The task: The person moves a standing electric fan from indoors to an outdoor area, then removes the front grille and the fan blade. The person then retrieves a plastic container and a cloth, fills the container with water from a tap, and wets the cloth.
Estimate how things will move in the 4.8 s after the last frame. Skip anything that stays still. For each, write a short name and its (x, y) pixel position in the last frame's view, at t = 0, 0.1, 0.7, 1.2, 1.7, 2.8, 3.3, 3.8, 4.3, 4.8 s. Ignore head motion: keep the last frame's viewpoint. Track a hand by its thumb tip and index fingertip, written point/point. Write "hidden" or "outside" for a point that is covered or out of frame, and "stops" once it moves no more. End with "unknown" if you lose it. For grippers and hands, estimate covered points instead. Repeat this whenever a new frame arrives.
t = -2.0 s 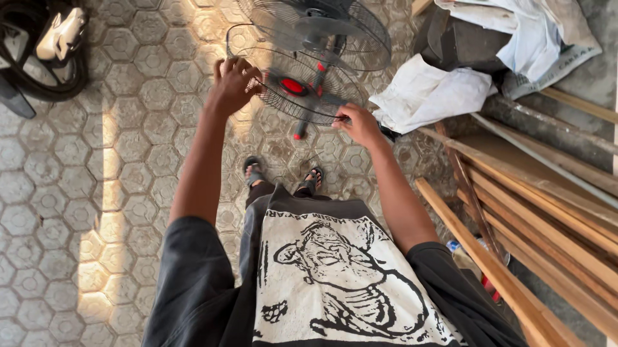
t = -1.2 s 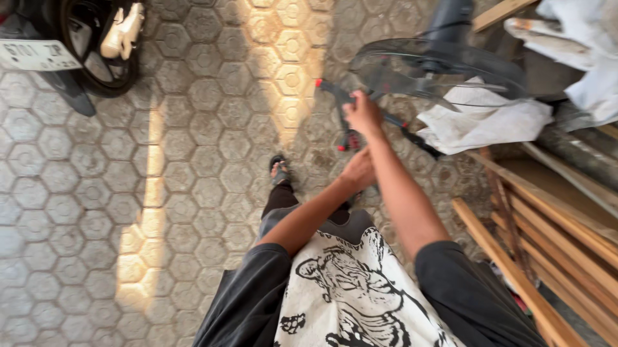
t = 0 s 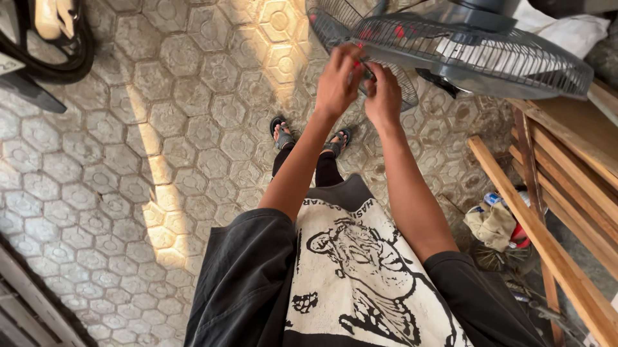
round wire fan grille with red center: (361, 60) (354, 59) (355, 83) (362, 93) (384, 109) (380, 116) (386, 112) (383, 133) (422, 178) (544, 283)
left hand: (359, 70)/(361, 53) (338, 52)/(336, 37) (344, 54)/(344, 48) (348, 48)/(345, 46) (341, 25)/(336, 23) (353, 66)/(349, 64) (338, 65)/(337, 67) (325, 78)/(335, 74) (359, 132)/(361, 125) (426, 187)/(436, 173)
right hand: (367, 81)/(368, 63) (367, 85)/(368, 64) (365, 100)/(368, 81) (369, 103)/(369, 85) (375, 103)/(375, 85) (376, 116)/(373, 102) (377, 115)/(375, 99) (380, 128)/(376, 116) (411, 160)/(413, 145) (503, 206)/(507, 198)

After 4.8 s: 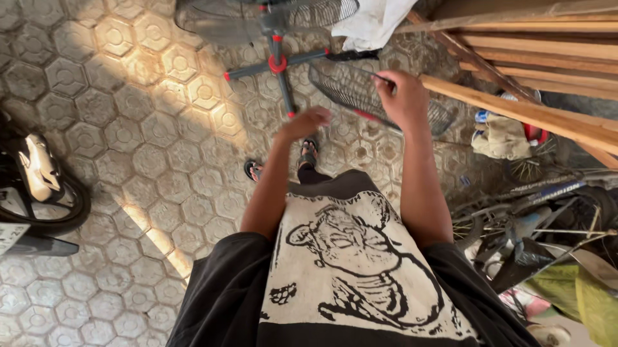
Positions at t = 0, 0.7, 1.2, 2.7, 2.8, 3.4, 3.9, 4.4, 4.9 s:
round wire fan grille with red center: (377, 96) (206, 173) (9, 291) outside outside outside outside outside hidden
left hand: (336, 119)/(339, 105) (230, 164)/(217, 160) (103, 252)/(87, 255) outside outside outside outside (62, 100)/(56, 58) (149, 28)/outside
right hand: (378, 85)/(379, 78) (238, 157)/(224, 144) (127, 214)/(100, 219) outside outside outside outside (141, 109)/(141, 92) (208, 99)/(219, 86)

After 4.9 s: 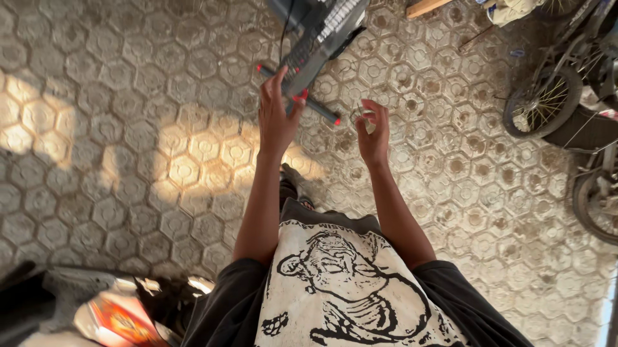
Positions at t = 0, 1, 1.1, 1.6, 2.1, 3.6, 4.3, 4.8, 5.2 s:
dark standing electric fan: (323, 29) (311, 11) (308, 9) (303, 7) (296, 17) outside outside stops
left hand: (304, 98)/(284, 68) (272, 52)/(267, 13) (264, 44)/(259, 8) (240, 28)/outside (237, 26)/outside (241, 6)/outside (263, 37)/(248, 7) (109, 121)/(76, 100) outside
right hand: (358, 119)/(363, 101) (294, 53)/(335, 18) (291, 52)/(331, 17) (329, 18)/outside (324, 16)/outside outside (276, 50)/(262, 24) (105, 106)/(85, 87) outside

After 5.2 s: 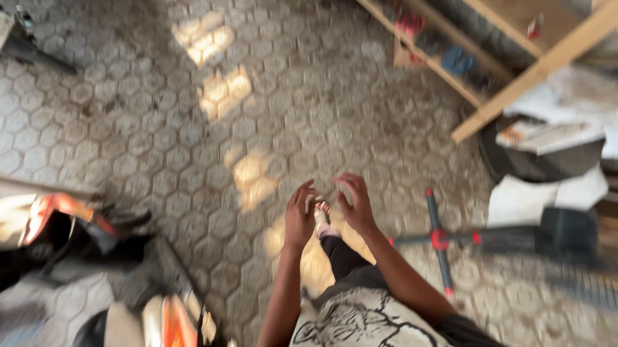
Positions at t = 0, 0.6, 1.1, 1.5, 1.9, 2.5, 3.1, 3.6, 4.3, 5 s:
left hand: (317, 199)/(314, 182) (275, 20)/(271, 3) outside outside outside outside outside outside outside outside
right hand: (339, 191)/(336, 179) (295, 12)/(294, 10) outside outside outside outside outside outside outside outside

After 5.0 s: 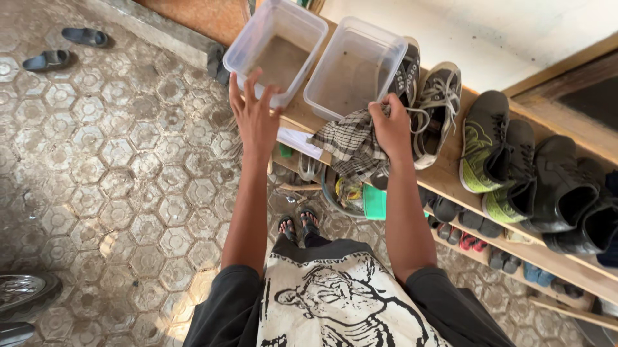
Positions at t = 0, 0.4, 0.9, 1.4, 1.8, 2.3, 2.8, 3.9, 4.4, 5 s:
gray checkered cloth: (353, 143) (327, 174) (200, 177) (97, 132) (55, 31) outside outside outside outside outside
clear rectangular plastic container: (276, 50) (251, 74) (180, 77) (101, 67) outside outside outside outside outside outside
clear rectangular plastic container: (355, 70) (346, 82) (346, 82) (346, 82) (346, 82) hidden hidden hidden hidden hidden
left hand: (277, 112)/(276, 94) (261, 119)/(262, 130) (195, 157)/(198, 150) (28, 126)/(17, 115) (0, 8)/outside outside outside outside outside outside
right hand: (372, 104)/(381, 111) (323, 144)/(334, 135) (188, 136)/(196, 116) (94, 91)/(107, 88) outside/(73, 0) outside outside outside outside outside

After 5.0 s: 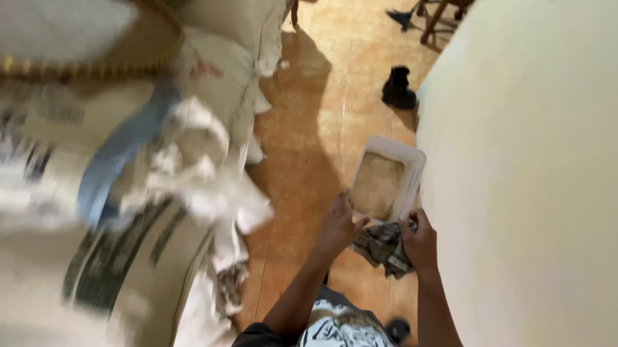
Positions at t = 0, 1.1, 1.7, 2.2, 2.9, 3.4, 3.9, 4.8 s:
gray checkered cloth: (384, 247) outside outside outside outside outside outside outside
clear rectangular plastic container: (386, 179) outside outside outside outside outside outside outside
left hand: (368, 219)/(348, 189) outside outside outside outside outside outside outside
right hand: (401, 218)/(410, 218) outside outside outside outside outside outside outside

